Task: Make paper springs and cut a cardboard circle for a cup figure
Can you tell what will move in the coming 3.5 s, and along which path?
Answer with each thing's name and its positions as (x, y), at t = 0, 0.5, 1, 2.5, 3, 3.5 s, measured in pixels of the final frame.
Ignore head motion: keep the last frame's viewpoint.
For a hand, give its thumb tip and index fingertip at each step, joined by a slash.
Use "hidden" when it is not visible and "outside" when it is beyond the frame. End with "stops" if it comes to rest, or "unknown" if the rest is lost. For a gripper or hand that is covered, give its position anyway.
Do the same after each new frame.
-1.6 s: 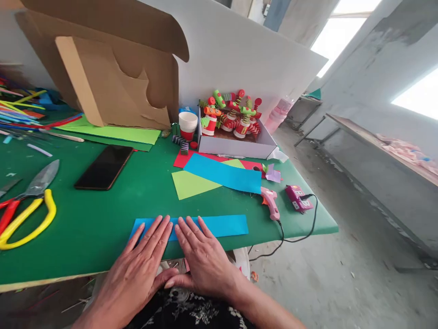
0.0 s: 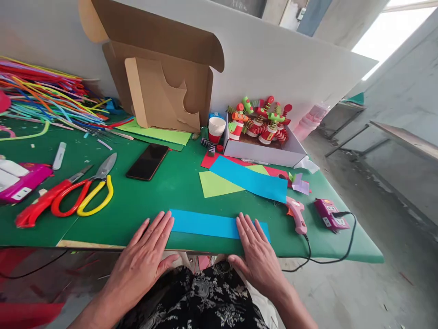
red utility knife: (49, 198) (54, 193) hidden (117, 238) (123, 239) (128, 242)
left hand: (179, 255)/(179, 219) (53, 195)/(48, 186) unknown
right hand: (227, 255)/(235, 218) (225, 250)/(232, 214) (203, 233)/(209, 202) (186, 219)/(179, 206) unknown

